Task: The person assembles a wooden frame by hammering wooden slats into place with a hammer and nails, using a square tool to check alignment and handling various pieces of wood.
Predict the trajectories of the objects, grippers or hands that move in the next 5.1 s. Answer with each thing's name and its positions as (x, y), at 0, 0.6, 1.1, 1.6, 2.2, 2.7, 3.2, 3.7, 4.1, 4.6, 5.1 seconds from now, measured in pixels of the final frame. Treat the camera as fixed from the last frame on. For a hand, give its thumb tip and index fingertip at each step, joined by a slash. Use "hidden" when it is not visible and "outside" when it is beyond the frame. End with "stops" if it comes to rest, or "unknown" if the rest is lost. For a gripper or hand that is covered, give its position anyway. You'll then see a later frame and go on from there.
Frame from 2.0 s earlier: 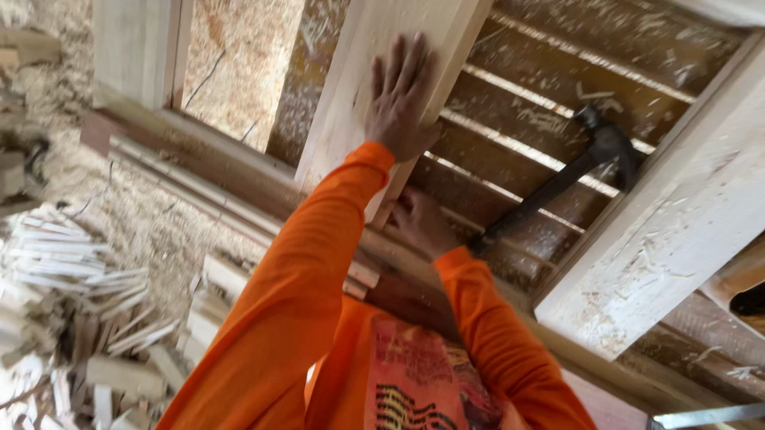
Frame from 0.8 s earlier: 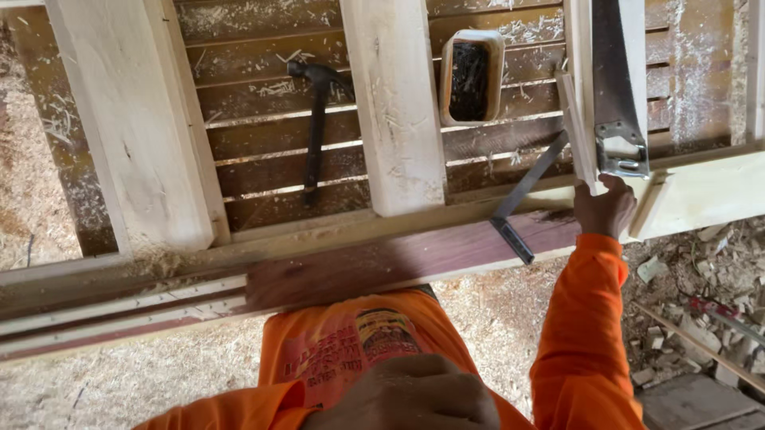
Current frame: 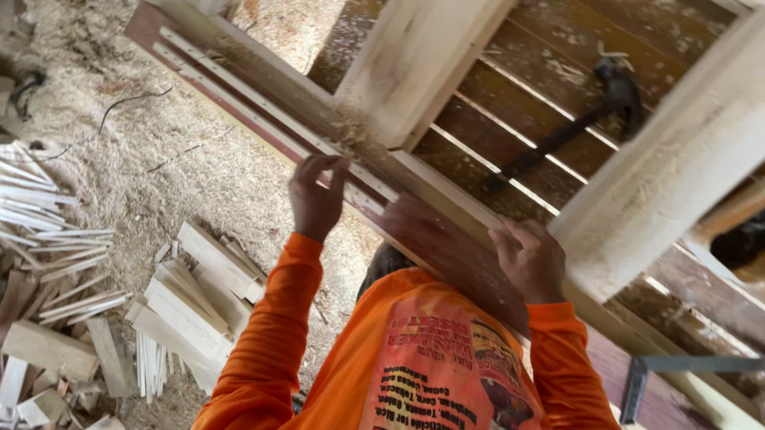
short mitred wooden strip: (460, 197) (453, 194) (475, 197) (488, 196) (498, 203) (497, 184) (508, 183) (507, 180) (490, 187) (481, 192) (471, 199)
long mitred wooden strip: (646, 131) (646, 131) (646, 131) (646, 131) (646, 131) (641, 149) (669, 128) (674, 120) (645, 148) (674, 157) (677, 178)
left hand: (345, 164)/(341, 162) (476, 221)/(484, 196) (476, 213)/(484, 197) (498, 223)/(507, 213) (502, 230)/(506, 219) (514, 234)/(515, 217) (519, 236)/(521, 212) (521, 229)/(521, 208) (511, 232)/(512, 213) (511, 229)/(508, 216) (502, 229)/(500, 218)
right hand: (496, 230)/(506, 218) (500, 226)/(506, 216) (503, 221)/(508, 210) (714, 365)/(727, 363) (590, 198)/(590, 194) (535, 218)/(556, 223) (537, 212)/(558, 221) (548, 214)/(568, 222) (588, 207)/(659, 173) (605, 228)/(662, 186) (623, 243)/(677, 216)

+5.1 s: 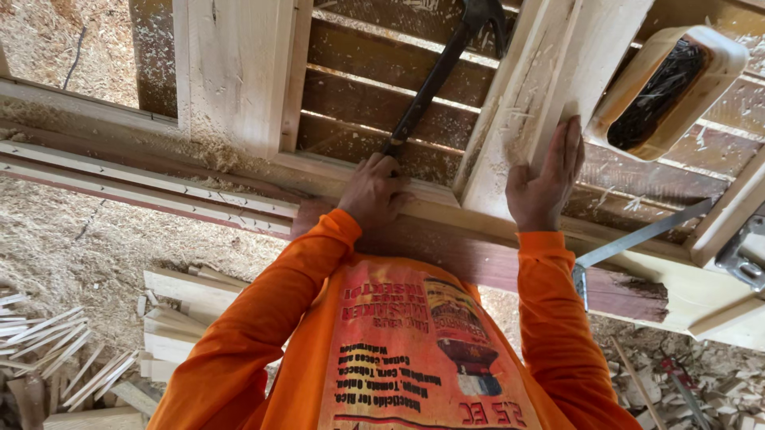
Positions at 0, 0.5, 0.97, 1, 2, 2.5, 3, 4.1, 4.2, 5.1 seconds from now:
black claw hammer: (445, 66) (445, 66) (462, 41) (459, 40) (626, 268) (621, 210) (416, 148) (355, 90) (348, 91) (379, 160)
long mitred wooden strip: (557, 78) (511, 114) stops
left hand: (412, 196)/(407, 184) (405, 200)/(403, 189) (398, 198)/(401, 191) (396, 199)/(400, 193) (646, 72)/(632, 84) (426, 118)/(430, 108) (265, 142)/(267, 137) (287, 153)/(281, 165) (287, 152)/(283, 160) (271, 164)/(272, 159)
right hand: (530, 161)/(568, 119) (428, 123)/(442, 127) (428, 71)/(430, 80) (431, 68)/(432, 84) (608, 272)/(607, 272) (592, 226)/(590, 235) (393, 163)/(406, 164) (351, 94)/(362, 110) (346, 98)/(355, 108) (350, 181)/(374, 174)

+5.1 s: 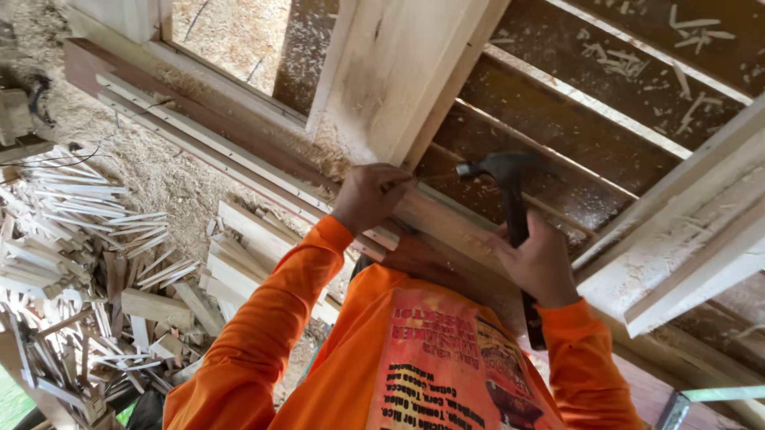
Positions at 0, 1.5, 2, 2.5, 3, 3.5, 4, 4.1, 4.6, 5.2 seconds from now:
black claw hammer: (516, 217) (520, 206) (537, 190) (499, 150) (477, 154) (534, 136) (574, 112) (472, 167) (528, 160) (690, 329)
short mitred wooden strip: (472, 227) (474, 219) (469, 213) (476, 215) (480, 219) (480, 213) (484, 219) (477, 217) (480, 224) (463, 196)
left hand: (403, 184)/(405, 178) (475, 237)/(483, 217) (473, 231)/(481, 218) (476, 230)/(480, 213) (480, 230)/(480, 215) (478, 227)/(481, 213) (479, 235)/(480, 221) (481, 233)/(481, 215) (474, 233)/(477, 218) outside
right hand: (481, 234)/(507, 232) (480, 222)/(504, 215) (504, 201)/(521, 203) (490, 153)/(502, 146) (471, 161)/(488, 152) (533, 141)/(535, 148) (566, 124)/(560, 140) (490, 159)/(494, 168) (516, 174)/(531, 160) (685, 320)/(700, 310)

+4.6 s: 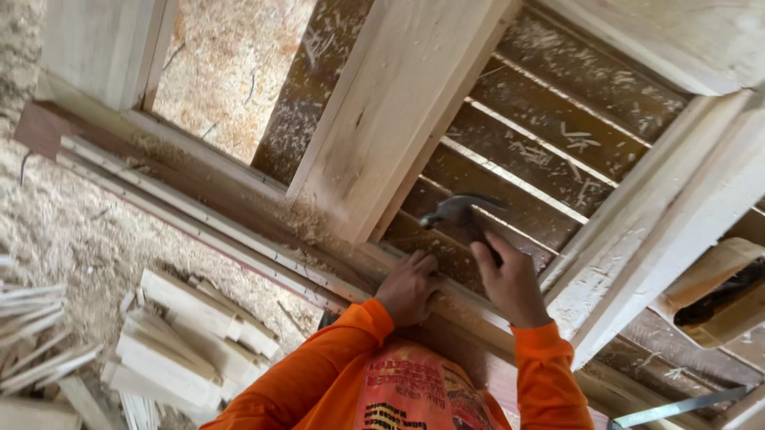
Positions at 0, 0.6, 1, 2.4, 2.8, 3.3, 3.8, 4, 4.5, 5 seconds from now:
black claw hammer: (480, 236) (623, 375) (632, 399) (521, 197) (572, 163) (550, 139) (533, 106) (532, 101) (534, 86) (538, 85)
short mitred wooden strip: (445, 290) (413, 284) stops
left hand: (440, 299)/(442, 286) (698, 274)/(706, 273) (721, 245)/(709, 242) (484, 185)/(493, 186) (479, 13)/(483, 17) outside outside outside outside outside
right hand: (473, 248)/(483, 236) (617, 368)/(627, 358) (631, 394)/(638, 385) (485, 196)/(484, 208) (552, 169)/(558, 162) (549, 145)/(554, 129) (501, 106)/(509, 81) (498, 98)/(506, 74) (490, 82)/(499, 59) (490, 93)/(495, 71)

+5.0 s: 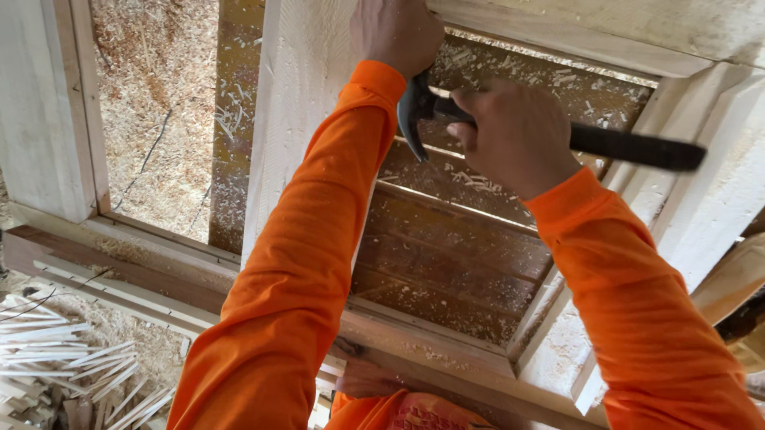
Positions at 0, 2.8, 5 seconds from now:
black claw hammer: (508, 123) (493, 146) (487, 151)
right hand: (454, 142)/(456, 113) (445, 157)/(442, 122) (442, 158)/(438, 125)

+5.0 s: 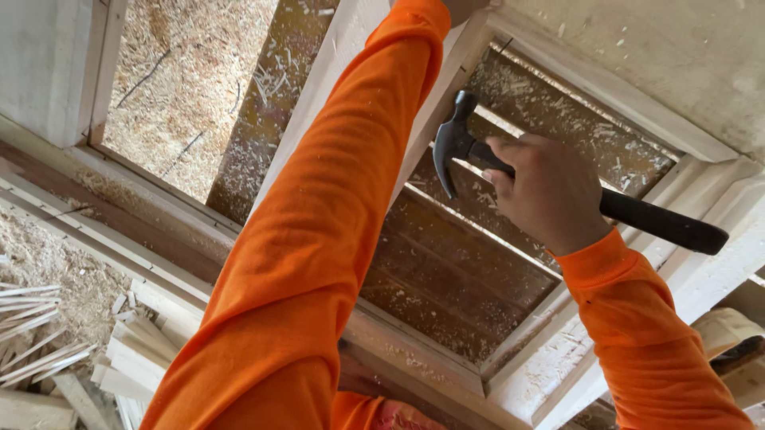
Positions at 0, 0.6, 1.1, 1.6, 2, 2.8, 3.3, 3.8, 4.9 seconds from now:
black claw hammer: (538, 177) (535, 178) (505, 97) (498, 86) (480, 85) (516, 97) (539, 184) (543, 188) (527, 167)
right hand: (491, 174)/(493, 141) (509, 178)/(527, 154) (490, 97)/(516, 60) (487, 86)/(533, 50) (471, 78)/(508, 45) (491, 90)/(513, 63) (499, 175)/(506, 143) (490, 176)/(495, 142) (484, 160)/(488, 128)

